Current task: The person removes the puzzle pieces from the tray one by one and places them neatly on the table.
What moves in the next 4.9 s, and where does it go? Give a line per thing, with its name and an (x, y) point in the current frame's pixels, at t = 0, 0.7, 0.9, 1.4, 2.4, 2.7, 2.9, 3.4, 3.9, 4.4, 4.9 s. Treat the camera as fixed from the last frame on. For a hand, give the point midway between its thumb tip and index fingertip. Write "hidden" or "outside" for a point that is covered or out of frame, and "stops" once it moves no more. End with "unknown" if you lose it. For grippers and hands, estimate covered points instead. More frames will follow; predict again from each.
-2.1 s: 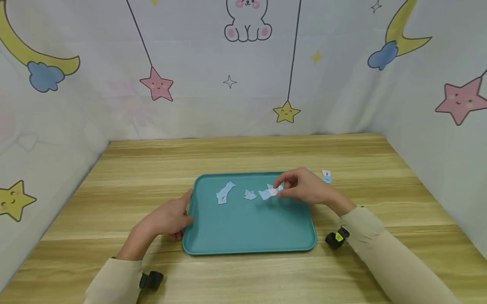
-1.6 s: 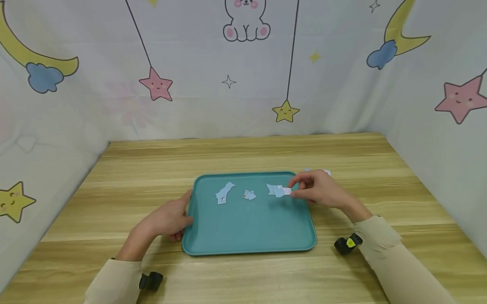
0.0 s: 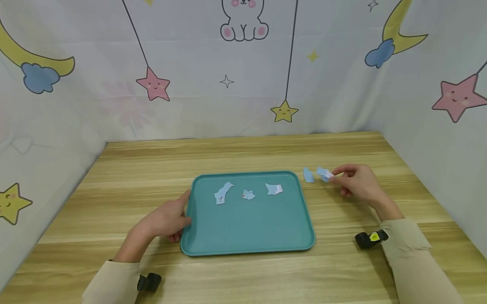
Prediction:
rectangular blue and white puzzle piece: (325, 173) (340, 171) (341, 171) (340, 172) (346, 173) stops
right hand: (325, 177) (339, 176) (340, 177) (339, 178) (342, 179) (343, 177) (340, 171) (321, 165) (300, 171) (287, 174) (283, 181)

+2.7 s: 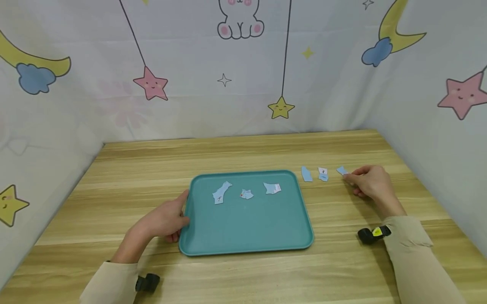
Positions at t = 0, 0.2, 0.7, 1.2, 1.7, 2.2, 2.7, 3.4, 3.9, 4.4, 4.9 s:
right hand: (341, 176) (339, 169) (319, 164) (298, 170) (285, 173) (281, 180) (277, 185) stops

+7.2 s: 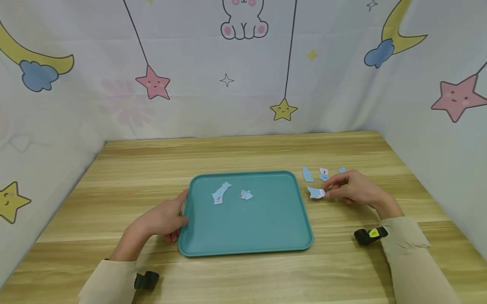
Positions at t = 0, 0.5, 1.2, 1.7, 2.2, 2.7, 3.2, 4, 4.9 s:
right hand: (318, 192) (315, 193) (314, 193) (313, 194) (312, 193) (314, 178) (299, 177) (273, 184) (250, 191)

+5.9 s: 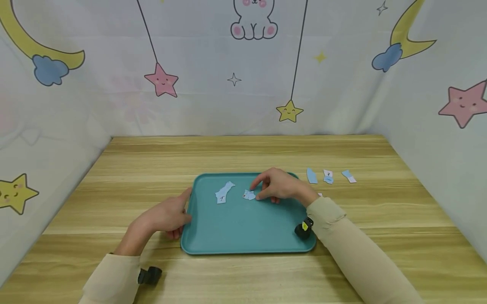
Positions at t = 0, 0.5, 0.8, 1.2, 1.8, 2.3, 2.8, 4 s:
small jagged blue puzzle piece: (249, 195) (249, 195) (249, 195) (249, 196) (252, 195) (255, 193) (261, 194) (281, 196)
right hand: (249, 194) (249, 195) (249, 195) (249, 195) (252, 195) (255, 193) (261, 194) (282, 197)

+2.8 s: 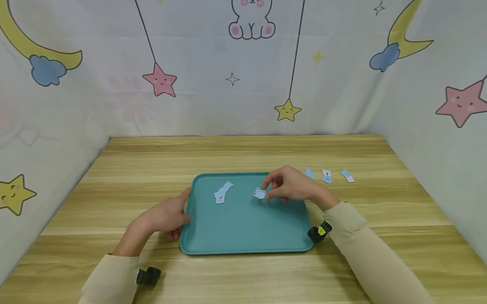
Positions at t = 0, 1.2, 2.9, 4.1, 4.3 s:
small jagged blue puzzle piece: (259, 193) (280, 196) (324, 193) (333, 194) (333, 194)
right hand: (260, 193) (281, 197) (322, 194) (331, 195) (331, 194)

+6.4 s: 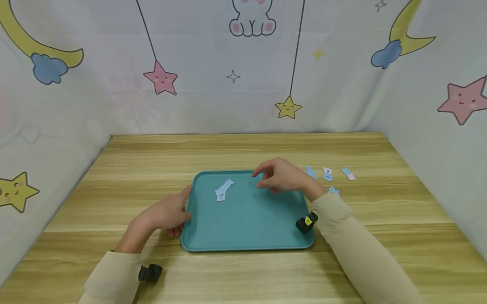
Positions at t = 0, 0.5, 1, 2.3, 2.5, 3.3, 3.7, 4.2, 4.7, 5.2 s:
long blue puzzle piece: (224, 190) (224, 190) (224, 190) (224, 191) (224, 191) (232, 189) (239, 190) (249, 191) (259, 191) (273, 192)
right hand: (251, 181) (241, 181) (233, 181) (227, 182) (227, 183) (237, 181) (244, 182) (254, 184) (263, 184) (278, 186)

